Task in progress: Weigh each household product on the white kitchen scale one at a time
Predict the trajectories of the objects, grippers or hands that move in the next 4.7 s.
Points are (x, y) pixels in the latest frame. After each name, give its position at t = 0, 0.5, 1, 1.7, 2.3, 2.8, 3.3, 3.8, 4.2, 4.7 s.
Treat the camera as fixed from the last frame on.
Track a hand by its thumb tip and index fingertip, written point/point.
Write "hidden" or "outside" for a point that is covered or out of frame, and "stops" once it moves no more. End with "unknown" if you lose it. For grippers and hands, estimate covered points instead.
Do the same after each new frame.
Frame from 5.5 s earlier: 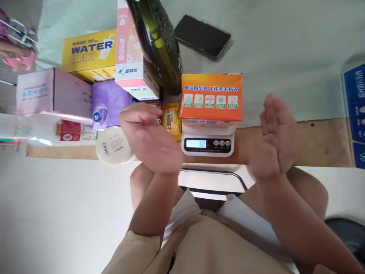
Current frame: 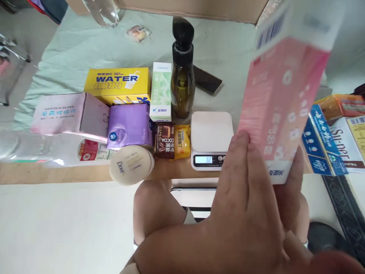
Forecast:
pink toothpaste box: hidden (217, 127) (221, 126) (221, 126) (221, 126) (221, 126) (224, 126) (244, 118) (355, 124) (342, 129)

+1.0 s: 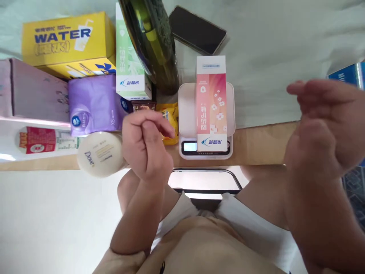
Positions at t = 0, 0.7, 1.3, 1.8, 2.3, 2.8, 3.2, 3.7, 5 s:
pink toothpaste box: (212, 104) (212, 104) (212, 104) (212, 104) (216, 104) (250, 90) outside outside outside
green toothpaste box: (130, 55) (130, 55) (130, 55) (130, 55) (130, 55) (130, 55) (130, 55) (130, 55) (119, 44)
left hand: (151, 117)/(165, 118) (180, 113)/(183, 116) (183, 115)/(184, 114) (193, 121)/(194, 131) (198, 128)/(205, 121) (212, 148)/(235, 135) (209, 143)/(234, 135) (193, 143)/(227, 135) unknown

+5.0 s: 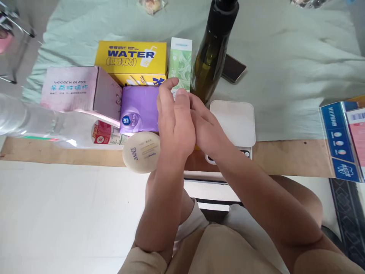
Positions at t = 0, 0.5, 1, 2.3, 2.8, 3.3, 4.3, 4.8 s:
green toothpaste box: (181, 67) (179, 80) (173, 89) (246, 116) (253, 117) (253, 117) outside outside
right hand: (181, 108)/(174, 95) (183, 108)/(182, 99) (171, 116)/(184, 120) (242, 144)/(248, 128) (306, 128)/(300, 122) (309, 136)/(301, 131) (355, 137)/outside unknown

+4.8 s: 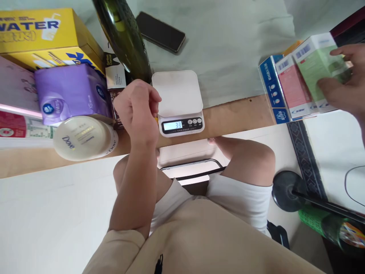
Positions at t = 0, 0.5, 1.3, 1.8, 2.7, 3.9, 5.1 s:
green toothpaste box: (294, 67) (315, 75) (315, 72) (298, 73) (298, 73) (298, 73) hidden
silver R&O charcoal toothpaste box: (113, 62) (113, 62) (113, 62) (113, 62) (97, 58) (79, 44) (179, 84)
left hand: (141, 84)/(160, 104) (133, 87)/(151, 107) (139, 88)/(156, 109) (104, 86)/(127, 109) outside/(30, 144) (69, 89)/(55, 48) (129, 80)/(136, 85)

